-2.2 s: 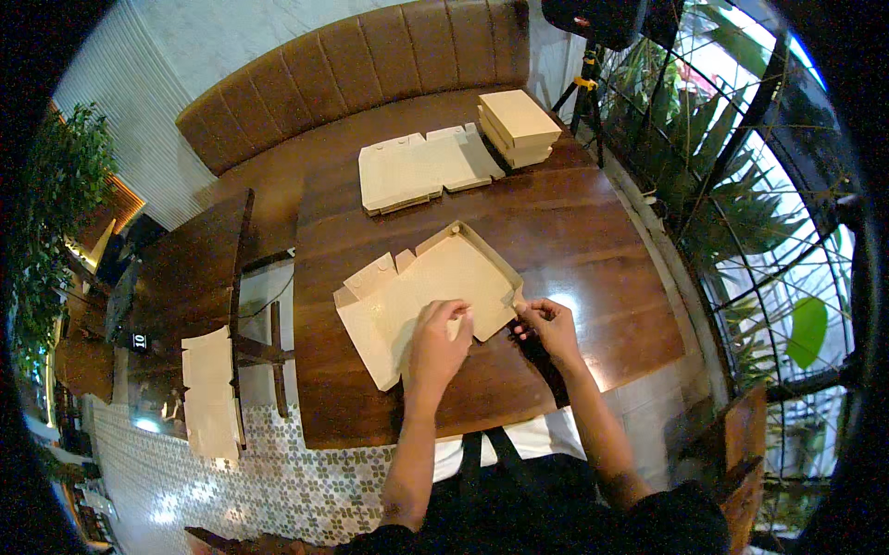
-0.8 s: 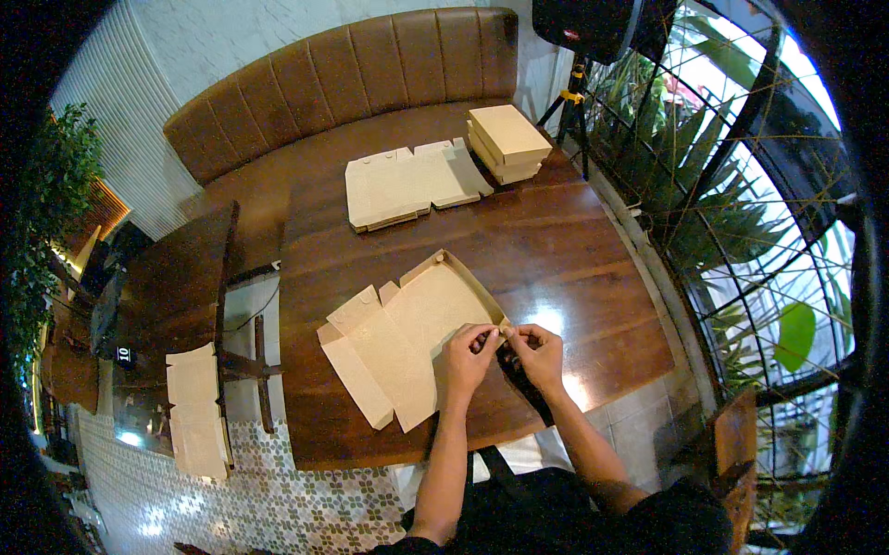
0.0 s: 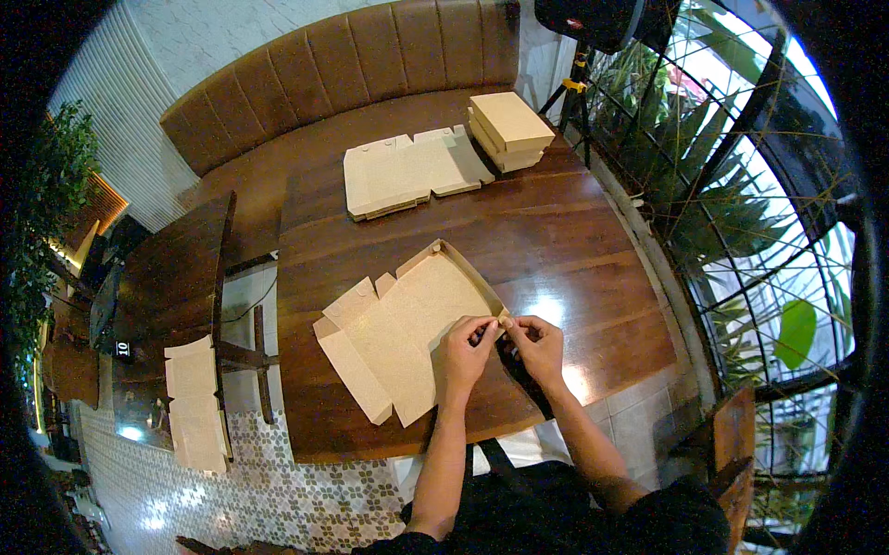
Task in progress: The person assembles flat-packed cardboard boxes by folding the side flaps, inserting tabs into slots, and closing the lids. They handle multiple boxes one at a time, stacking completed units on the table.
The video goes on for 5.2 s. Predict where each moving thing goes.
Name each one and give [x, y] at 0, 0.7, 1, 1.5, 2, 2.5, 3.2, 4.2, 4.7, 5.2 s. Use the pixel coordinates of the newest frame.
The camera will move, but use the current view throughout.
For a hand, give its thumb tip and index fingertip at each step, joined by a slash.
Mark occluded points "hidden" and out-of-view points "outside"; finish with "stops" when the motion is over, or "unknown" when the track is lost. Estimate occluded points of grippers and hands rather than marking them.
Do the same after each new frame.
partly folded cardboard box: [408, 326] [406, 326] [407, 328] [410, 337] [411, 336] [404, 347] [451, 347] [426, 286] [428, 287] [432, 291]
left hand: [498, 324]/[492, 319] [506, 300]/[497, 302] [499, 309]/[494, 307] [498, 313]/[493, 311] [499, 313]/[493, 309] [471, 322]/[468, 315] [444, 331]/[438, 318] [496, 342]/[488, 335] [492, 328]/[490, 323] [495, 334]/[494, 326]
right hand: [507, 323]/[510, 325] [504, 323]/[508, 327] [503, 322]/[506, 325] [505, 321]/[507, 324] [509, 321]/[511, 323] [503, 317]/[508, 319] [498, 267]/[503, 267] [498, 344]/[498, 346] [500, 343]/[496, 345] [503, 337]/[498, 338]

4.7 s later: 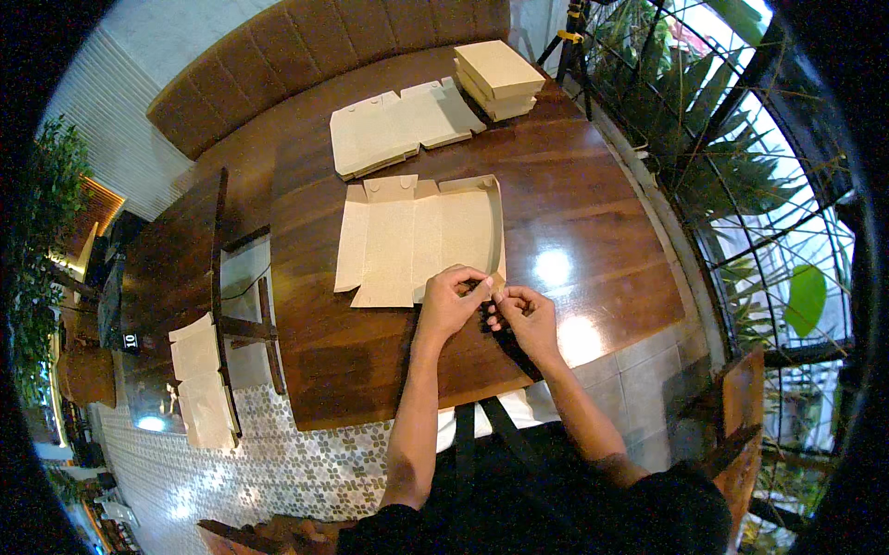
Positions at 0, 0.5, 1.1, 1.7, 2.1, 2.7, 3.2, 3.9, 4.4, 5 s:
partly folded cardboard box: [420, 241] [423, 244] [380, 258] [403, 287] [408, 296] [411, 313] [409, 327] [439, 316] [441, 267] [420, 287]
left hand: [489, 281]/[486, 276] [491, 286]/[490, 278] [459, 271]/[453, 275] [436, 271]/[428, 261] [441, 287]/[435, 273] [440, 300]/[433, 289] [435, 313]/[433, 294] [466, 324]/[460, 285] [340, 336]/[335, 324] [319, 303]/[299, 289]
right hand: [498, 296]/[494, 298] [500, 290]/[496, 290] [472, 270]/[472, 268] [465, 276]/[469, 267] [458, 281]/[464, 272] [455, 288]/[461, 280] [455, 295]/[460, 282] [485, 260]/[493, 238] [537, 253]/[551, 229] [547, 371]/[538, 360]

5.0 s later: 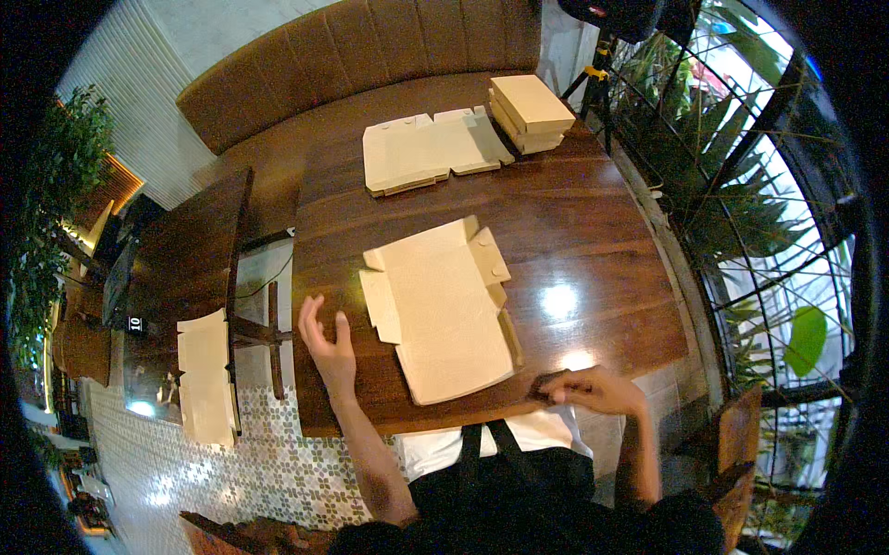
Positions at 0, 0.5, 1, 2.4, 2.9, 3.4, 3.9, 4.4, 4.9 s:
partly folded cardboard box: [440, 308] [445, 309] [445, 305] [420, 324] [421, 328] [422, 331] [434, 326] stops
left hand: [341, 312]/[321, 297] [394, 353]/[382, 331] [509, 332]/[489, 329] [469, 250]/[467, 264] [452, 272]/[449, 272] [470, 237]/[449, 259] [470, 274]/[468, 270] stops
right hand: [557, 397]/[548, 386] [515, 325]/[515, 308] [511, 293]/[515, 294] [479, 274]/[479, 251] [481, 262]/[483, 259] [479, 272]/[488, 268] [482, 260]/[480, 262] stops

